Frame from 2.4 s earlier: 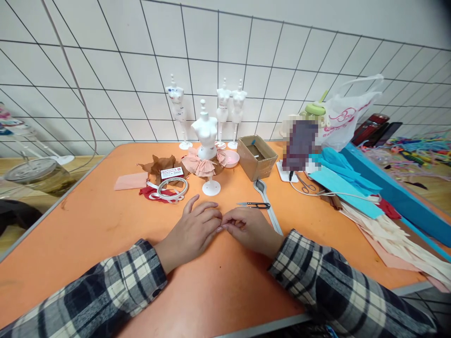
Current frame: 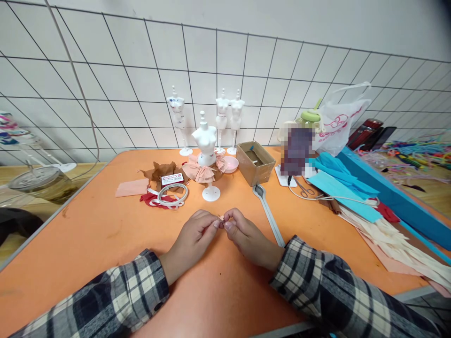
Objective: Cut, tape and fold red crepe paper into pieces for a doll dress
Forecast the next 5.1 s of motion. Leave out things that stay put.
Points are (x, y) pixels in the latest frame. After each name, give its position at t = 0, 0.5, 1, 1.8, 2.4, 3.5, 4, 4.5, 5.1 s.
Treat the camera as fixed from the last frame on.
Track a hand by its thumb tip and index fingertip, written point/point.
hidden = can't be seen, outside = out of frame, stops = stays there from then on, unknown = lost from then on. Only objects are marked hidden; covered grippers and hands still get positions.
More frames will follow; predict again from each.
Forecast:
left hand: (219, 222)/(220, 232) (218, 223)/(220, 233) (218, 224)/(218, 236) (220, 229)/(220, 242) (218, 225)/(220, 236) (218, 228)/(219, 238) (218, 227)/(219, 238) (220, 228)/(218, 240) (217, 226)/(221, 234)

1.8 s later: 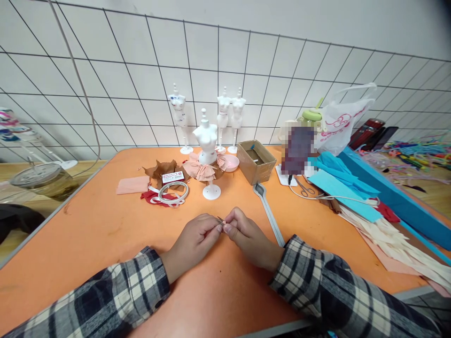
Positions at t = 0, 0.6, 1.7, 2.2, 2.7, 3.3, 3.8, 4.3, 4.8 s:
pleated pink crepe paper piece: (222, 223) (222, 219) (222, 221) (222, 220) (222, 223) (220, 222) (213, 216) (218, 219) (220, 220)
left hand: (221, 227)/(220, 239) (218, 223)/(220, 234) (218, 226)/(219, 236) (219, 225)/(219, 236) (220, 226)/(218, 238) (217, 224)/(221, 232) (213, 217)/(218, 224) (217, 220)/(221, 229) (219, 222)/(221, 233)

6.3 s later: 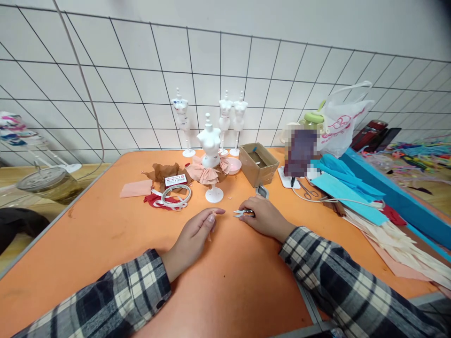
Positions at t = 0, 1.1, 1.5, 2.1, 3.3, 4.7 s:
pleated pink crepe paper piece: (212, 221) (211, 219) (212, 219) (212, 229) hidden (222, 225)
black thread snips: (245, 213) (250, 223) (250, 223) hidden hidden hidden
left hand: (215, 216)/(223, 214) (215, 217)/(220, 215) (217, 215)/(220, 216) (214, 214)/(225, 213) (222, 230)/(225, 231) (222, 224)/(224, 229)
right hand: (241, 218)/(242, 213) (273, 164)/(271, 155) (263, 170)/(263, 158) (227, 210)/(222, 204) (226, 228)/(228, 232) (229, 223)/(224, 222)

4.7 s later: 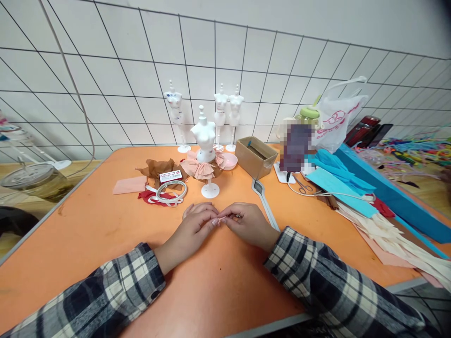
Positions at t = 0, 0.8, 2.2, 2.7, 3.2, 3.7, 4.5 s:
pleated pink crepe paper piece: (218, 220) (212, 209) (217, 214) (216, 213) (216, 212) (216, 213) (213, 210)
black thread snips: hidden (220, 214) (221, 215) (220, 215) (220, 215) (220, 218) (234, 211)
left hand: (218, 219)/(220, 224) (211, 209)/(213, 219) (215, 215)/(216, 223) (213, 214)/(215, 220) (214, 213)/(215, 220) (213, 215)/(215, 224) (212, 210)/(214, 217)
right hand: (224, 218)/(220, 217) (224, 217)/(226, 221) (219, 219)/(224, 220) (219, 218)/(220, 219) (219, 216)/(222, 221) (218, 217)/(222, 221) (227, 213)/(230, 209)

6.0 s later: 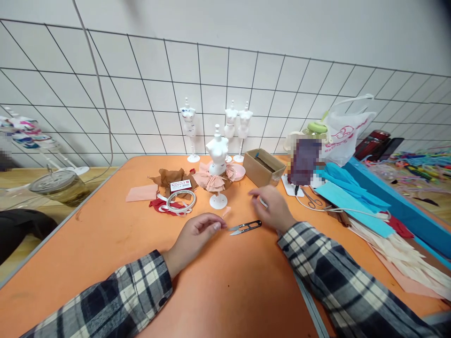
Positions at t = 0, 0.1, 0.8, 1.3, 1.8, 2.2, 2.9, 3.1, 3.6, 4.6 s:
pleated pink crepe paper piece: (225, 216) (220, 221) (237, 227) (235, 229) (239, 238) (230, 232) (229, 236) (230, 240) (229, 233) (233, 232)
black thread snips: (246, 227) (241, 229) (260, 211) stops
left hand: (221, 224)/(224, 225) (223, 224)/(223, 216) (232, 231)/(222, 208) (225, 231)/(224, 212) (231, 239)/(229, 244) (227, 227)/(225, 232) (232, 231)/(226, 232) (237, 237)/(231, 236) (231, 228)/(227, 227) (233, 232)/(230, 218)
right hand: (254, 199)/(247, 195) (241, 228)/(235, 220) (227, 230)/(229, 231) (230, 233)/(234, 234) (230, 248)/(239, 248) (229, 235)/(232, 236) (233, 236)/(234, 235) (231, 230)/(233, 231) (236, 229)/(235, 227) (236, 224)/(236, 224)

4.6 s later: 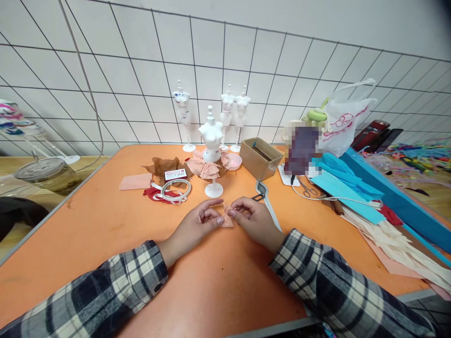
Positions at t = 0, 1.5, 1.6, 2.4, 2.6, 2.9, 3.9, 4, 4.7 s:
pleated pink crepe paper piece: (226, 220) (227, 221) (224, 224) (227, 225) (225, 226) (223, 222) (226, 230) stops
left hand: (226, 219)/(224, 206) (228, 222)/(225, 224) (228, 222)/(225, 225) (229, 222)/(229, 226) (227, 221)/(230, 224) (224, 217)/(226, 222) (224, 219)/(227, 232) (228, 223)/(230, 233) (228, 231)/(229, 233)
right hand: (230, 211)/(230, 212) (227, 212)/(232, 214) (227, 214)/(230, 211) (233, 219)/(231, 223) (231, 221)/(230, 225) (230, 222)/(223, 221) (228, 221)/(228, 224) (228, 222)/(229, 225) (228, 224)/(228, 228)

